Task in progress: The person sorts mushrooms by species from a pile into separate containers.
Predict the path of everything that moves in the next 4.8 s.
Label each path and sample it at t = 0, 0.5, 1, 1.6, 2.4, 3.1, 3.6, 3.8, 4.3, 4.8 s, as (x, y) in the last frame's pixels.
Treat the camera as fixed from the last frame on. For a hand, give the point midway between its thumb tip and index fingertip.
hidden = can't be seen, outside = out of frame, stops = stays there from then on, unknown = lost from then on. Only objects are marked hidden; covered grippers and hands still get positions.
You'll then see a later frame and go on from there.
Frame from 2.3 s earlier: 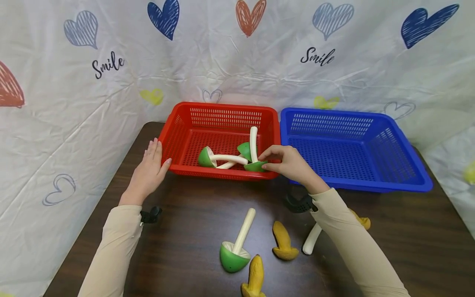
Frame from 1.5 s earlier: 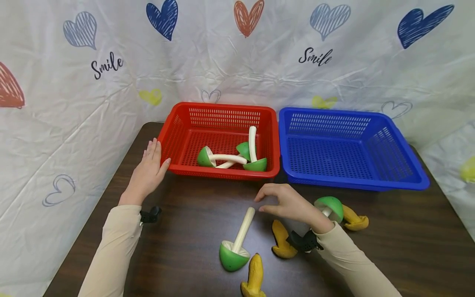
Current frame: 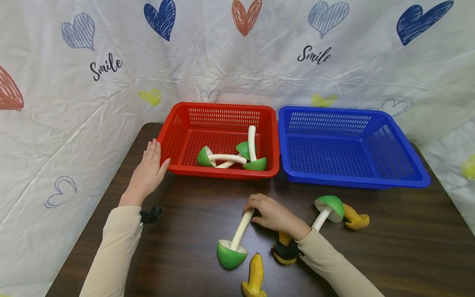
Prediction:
green-capped mushroom with white stem: (236, 242) (235, 242) (231, 245) (230, 235) (237, 204) (238, 178) (235, 165) (232, 161) (229, 159) (224, 157)
right hand: (254, 217) (254, 218) (253, 220) (257, 216) (273, 197) (276, 176) (272, 164) (270, 161) (265, 157) (259, 154)

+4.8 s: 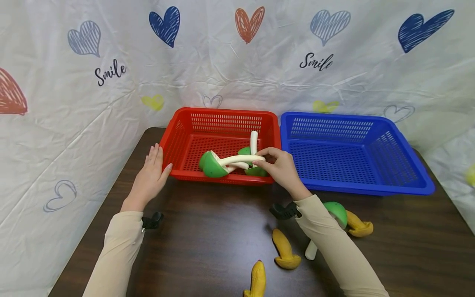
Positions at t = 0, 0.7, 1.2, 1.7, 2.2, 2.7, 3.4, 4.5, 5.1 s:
right hand: (261, 159) (261, 156) (259, 159) (258, 159) (262, 158) (267, 159) (289, 171) (340, 210) (349, 212)

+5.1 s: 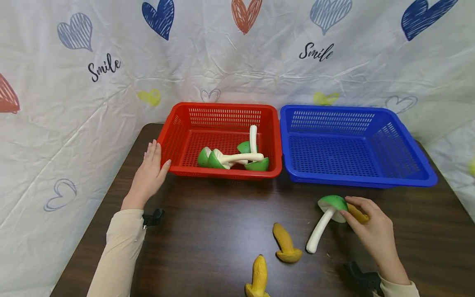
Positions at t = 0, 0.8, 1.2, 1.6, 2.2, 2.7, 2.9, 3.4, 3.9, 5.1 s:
green-capped mushroom with white stem: (326, 219) (329, 219) (330, 220) (331, 220) (334, 217) (335, 211) (333, 211) (332, 204) (329, 185) (299, 163)
right hand: (351, 207) (348, 205) (347, 205) (345, 207) (351, 204) (357, 201) (356, 200) (355, 193) (356, 176) (324, 152)

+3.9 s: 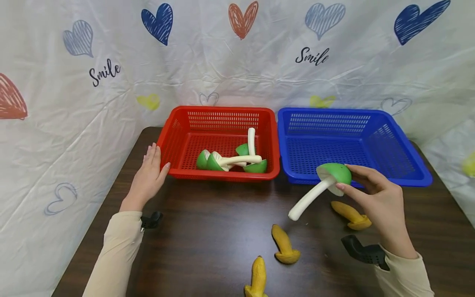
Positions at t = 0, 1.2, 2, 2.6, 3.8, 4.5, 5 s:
green-capped mushroom with white stem: (323, 186) (295, 164) (274, 155) (262, 147) (251, 150) stops
right hand: (351, 177) (319, 154) (296, 144) (283, 137) (273, 138) (303, 142) (359, 147)

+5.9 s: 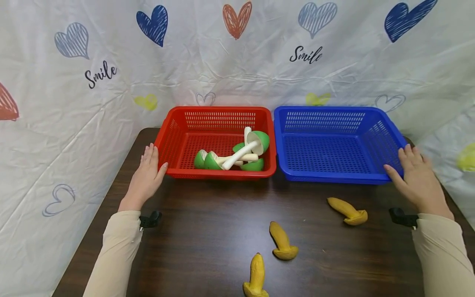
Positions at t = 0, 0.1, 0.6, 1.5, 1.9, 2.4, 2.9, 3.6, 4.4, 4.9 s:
yellow mushroom: (257, 277) (257, 277) (257, 277) (257, 282) (260, 280) (262, 275) (266, 273) (275, 235) (291, 191) (299, 174)
left hand: (167, 156) (167, 156) (166, 155) (266, 292) outside (260, 290) (266, 286) (276, 246) (293, 198) (301, 180)

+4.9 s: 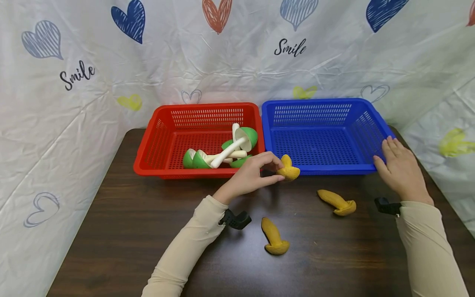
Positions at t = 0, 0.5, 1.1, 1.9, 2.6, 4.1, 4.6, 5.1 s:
yellow mushroom: (288, 168) (291, 157) (290, 154) (290, 155) (290, 156) (285, 158) stops
left hand: (289, 175) (294, 160) (294, 154) (295, 155) (294, 153) (296, 184) (282, 235) (279, 253)

